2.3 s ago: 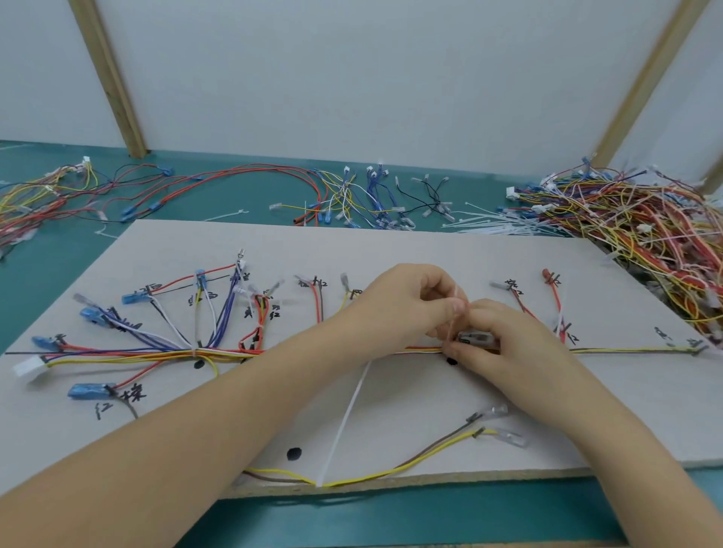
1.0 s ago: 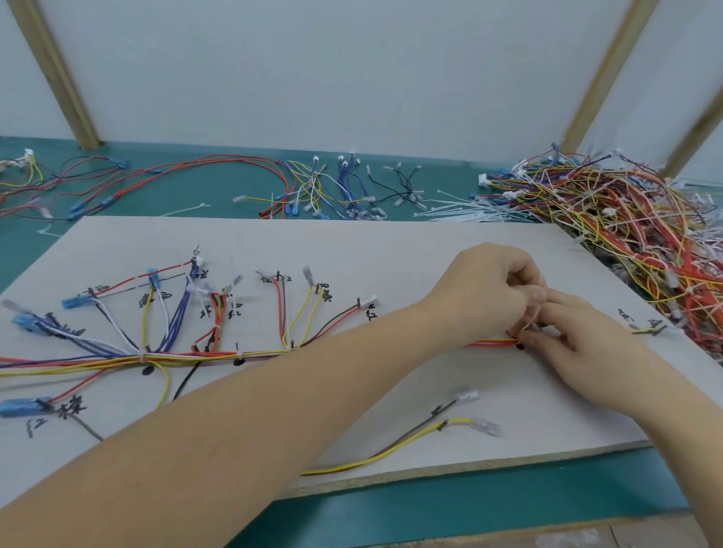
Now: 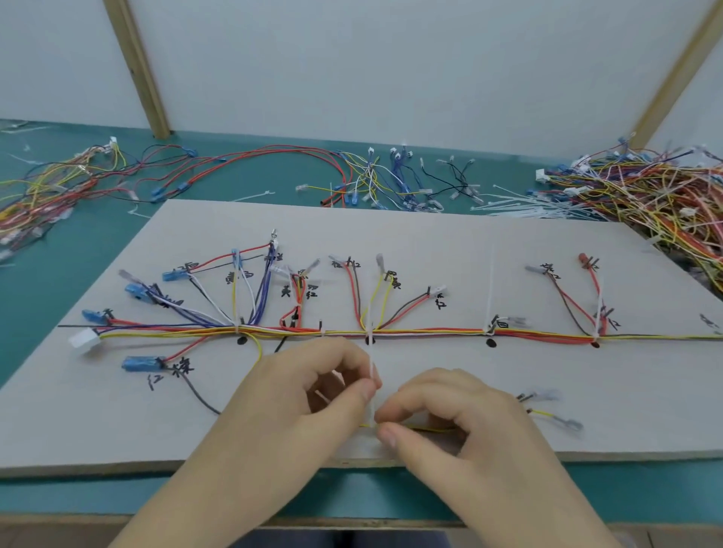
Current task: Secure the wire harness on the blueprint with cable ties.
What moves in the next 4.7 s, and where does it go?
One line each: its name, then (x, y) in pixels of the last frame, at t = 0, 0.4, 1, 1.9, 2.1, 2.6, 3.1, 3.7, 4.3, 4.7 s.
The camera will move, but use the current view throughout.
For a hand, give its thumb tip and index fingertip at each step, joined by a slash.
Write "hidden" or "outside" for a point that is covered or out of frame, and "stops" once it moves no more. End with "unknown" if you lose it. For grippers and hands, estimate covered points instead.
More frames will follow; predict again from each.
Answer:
left hand: (376, 390)/(390, 385) (375, 394)/(376, 391) (246, 216)/(285, 208) (283, 240)/(294, 238) (281, 242)/(268, 242) (287, 240)/(280, 239) (290, 225)/(251, 259) (300, 217)/(244, 245) (297, 228)/(240, 256) (289, 215)/(237, 251)
right hand: (381, 459)/(362, 405) (350, 427)/(347, 385) (392, 324)/(367, 308) (272, 267)/(280, 268) (264, 257)/(273, 255) (276, 258)/(292, 264) (288, 225)/(320, 268) (315, 203)/(313, 224) (341, 229)/(360, 251) (350, 201)/(362, 232)

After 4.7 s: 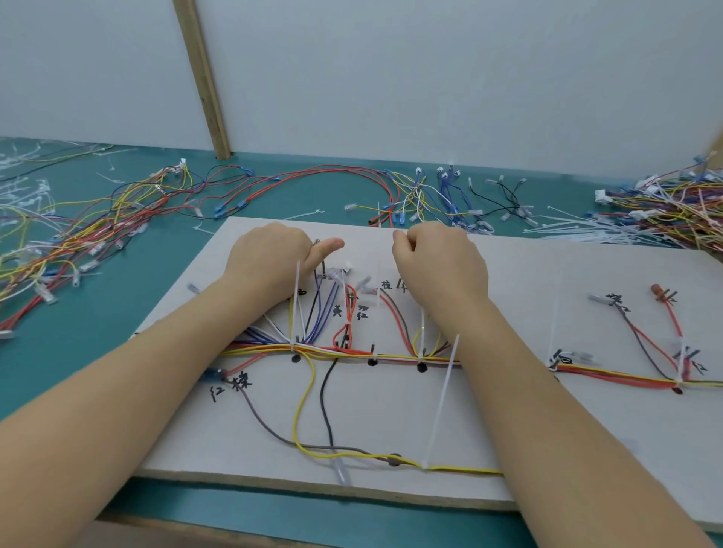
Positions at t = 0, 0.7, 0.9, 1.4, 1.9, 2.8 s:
left hand: (342, 237)/(291, 269) (296, 231)/(287, 260) (281, 247)/(263, 275) (219, 312)/(199, 303) (190, 325)/(193, 296) (192, 340)/(196, 328)
right hand: (402, 224)/(413, 255) (395, 245)/(409, 273) (397, 250)/(403, 271) (396, 257)/(398, 269) (392, 260)/(394, 268) (390, 263)/(392, 270)

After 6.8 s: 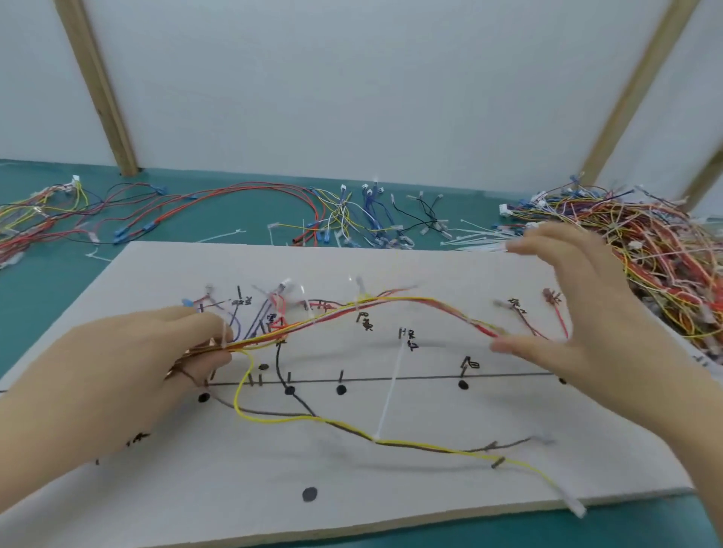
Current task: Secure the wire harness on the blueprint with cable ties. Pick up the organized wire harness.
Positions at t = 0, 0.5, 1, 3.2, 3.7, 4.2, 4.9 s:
multicolored wire harness: hidden hidden (375, 205) (421, 85) (429, 111) (415, 149) (419, 169)

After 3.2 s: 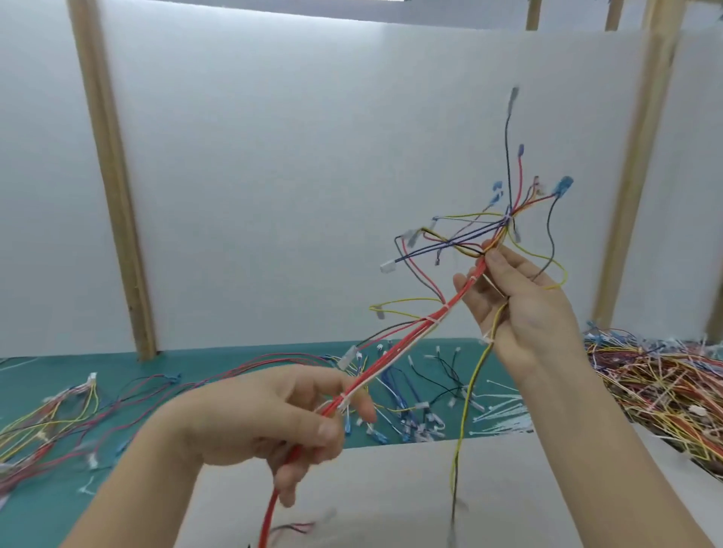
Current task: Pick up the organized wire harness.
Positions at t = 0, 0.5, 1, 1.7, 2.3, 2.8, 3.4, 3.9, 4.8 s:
multicolored wire harness: (438, 314) (447, 327) (438, 359) (441, 363) (435, 392) (438, 404) (428, 393) (418, 450) (483, 469)
left hand: (343, 440)/(375, 417) (245, 353)/(297, 306) (311, 338)/(347, 373) (275, 344)/(288, 353) (292, 378)/(304, 347) (308, 395)/(318, 402) (394, 340)/(401, 309) (280, 299)/(377, 334) (408, 429)/(404, 404)
right hand: (483, 251)/(487, 250) (477, 275)/(483, 264) (461, 308)/(462, 291) (482, 320)/(485, 302) (474, 334)/(471, 316) (464, 332)/(460, 316) (416, 317)/(402, 290) (347, 354)/(319, 381) (397, 383)/(395, 385)

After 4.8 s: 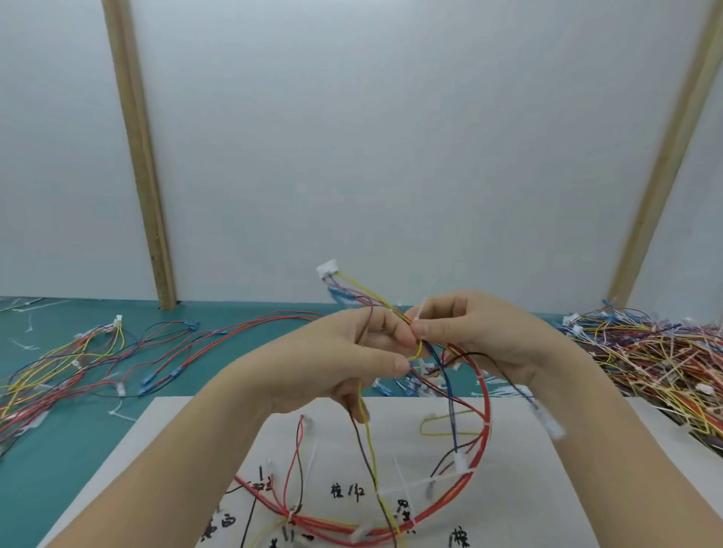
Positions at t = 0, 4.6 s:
multicolored wire harness: (483, 412) (463, 330)
left hand: (414, 372)/(411, 350) (326, 414)/(332, 420)
right hand: (406, 332)/(404, 334) (521, 272)/(519, 261)

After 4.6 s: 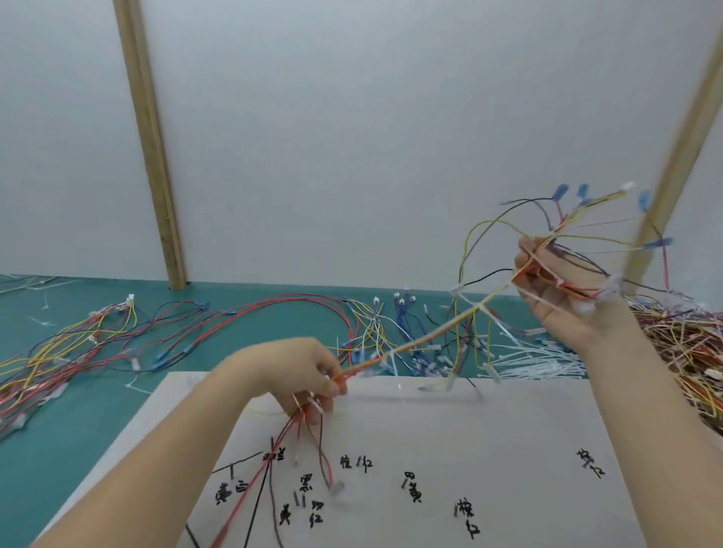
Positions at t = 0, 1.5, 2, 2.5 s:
multicolored wire harness: (472, 310) (489, 310) (623, 341) (711, 362)
left hand: (335, 390)/(341, 396) (336, 299)/(364, 293) unknown

